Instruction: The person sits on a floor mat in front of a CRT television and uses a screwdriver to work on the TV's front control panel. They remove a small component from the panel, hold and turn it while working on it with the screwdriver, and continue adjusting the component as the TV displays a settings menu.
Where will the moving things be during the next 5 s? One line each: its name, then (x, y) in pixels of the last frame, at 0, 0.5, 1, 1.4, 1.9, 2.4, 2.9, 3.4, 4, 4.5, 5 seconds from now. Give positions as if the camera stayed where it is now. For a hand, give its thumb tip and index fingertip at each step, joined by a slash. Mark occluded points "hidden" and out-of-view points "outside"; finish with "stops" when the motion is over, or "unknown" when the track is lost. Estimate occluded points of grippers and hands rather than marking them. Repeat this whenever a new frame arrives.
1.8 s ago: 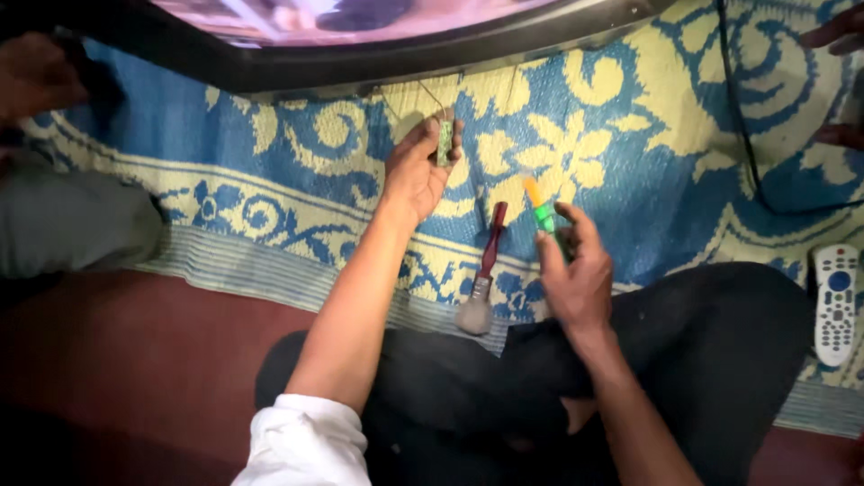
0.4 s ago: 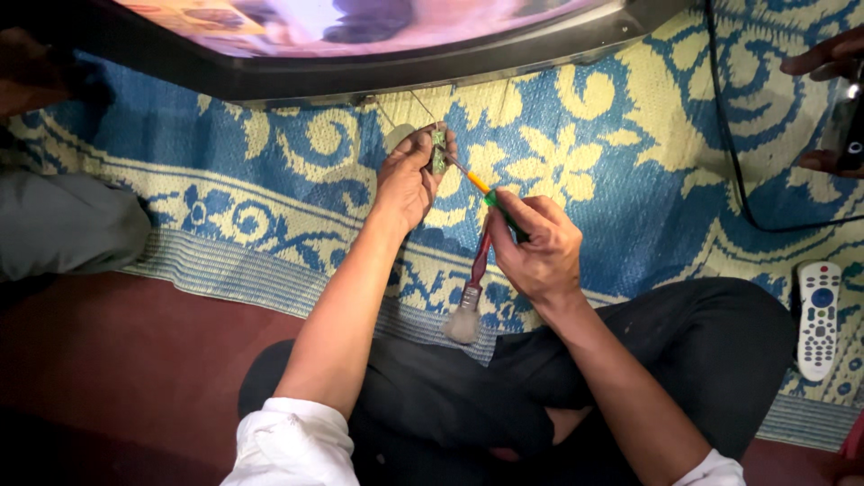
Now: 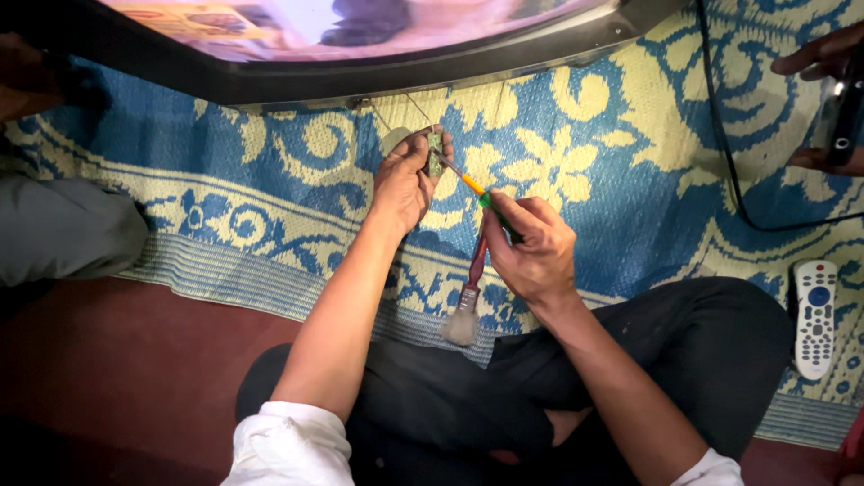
left hand: (423, 136)/(437, 128) (421, 139)/(434, 131) (426, 131)/(441, 123) (435, 121)/(448, 113) stops

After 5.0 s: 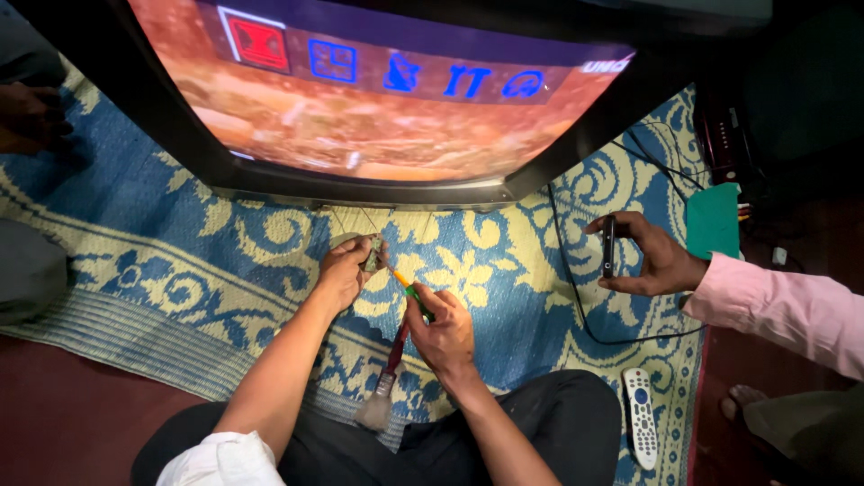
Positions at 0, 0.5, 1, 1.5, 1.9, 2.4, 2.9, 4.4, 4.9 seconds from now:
green and yellow screwdriver: (409, 288) (410, 289) (411, 288) (417, 295) (415, 295) (448, 290) (438, 290) (412, 296) (407, 296)
left hand: (369, 235)/(382, 232) (368, 237)/(380, 230) (370, 238)/(383, 230) (370, 241)/(382, 232) (370, 241)/(383, 231) (375, 240)/(376, 226) (363, 243)/(360, 232) (356, 242)/(368, 225) (356, 245)/(370, 230)
right hand: (408, 298)/(414, 283) (408, 298)/(414, 283) (411, 298)/(416, 283) (419, 305)/(425, 289) (417, 305)/(423, 289) (448, 297)/(455, 285) (440, 300)/(448, 286) (412, 309)/(418, 293) (407, 308)/(413, 291)

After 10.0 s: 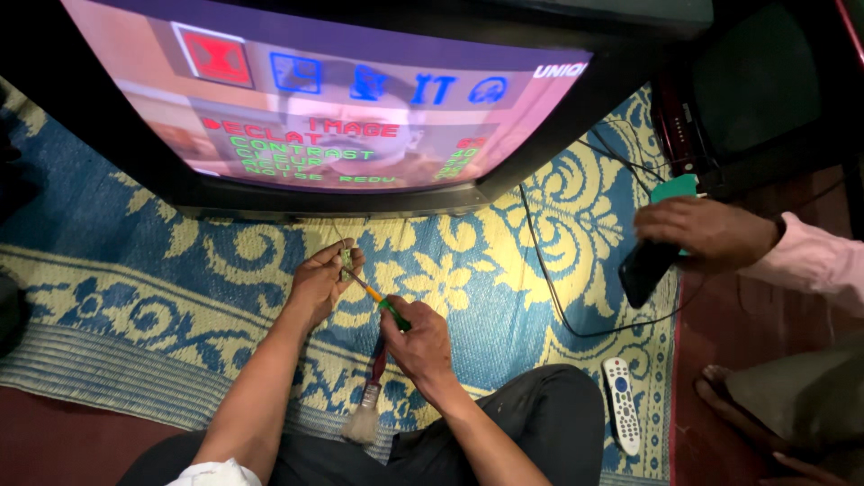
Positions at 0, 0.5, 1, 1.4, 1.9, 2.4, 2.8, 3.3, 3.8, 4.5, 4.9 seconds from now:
green and yellow screwdriver: (383, 302) (383, 301) (402, 299) (392, 305) (391, 312) (391, 312) (389, 312) (383, 312) (380, 311) (393, 314) (389, 311)
right hand: (383, 311)/(387, 299) (383, 311)/(387, 299) (402, 311)/(408, 296) (394, 315)/(399, 298) (393, 320)/(398, 304) (391, 322)/(396, 306) (391, 322)/(395, 307) (385, 324)/(390, 321) (381, 325)/(383, 312) (389, 324)/(399, 320) (391, 319)/(395, 304)

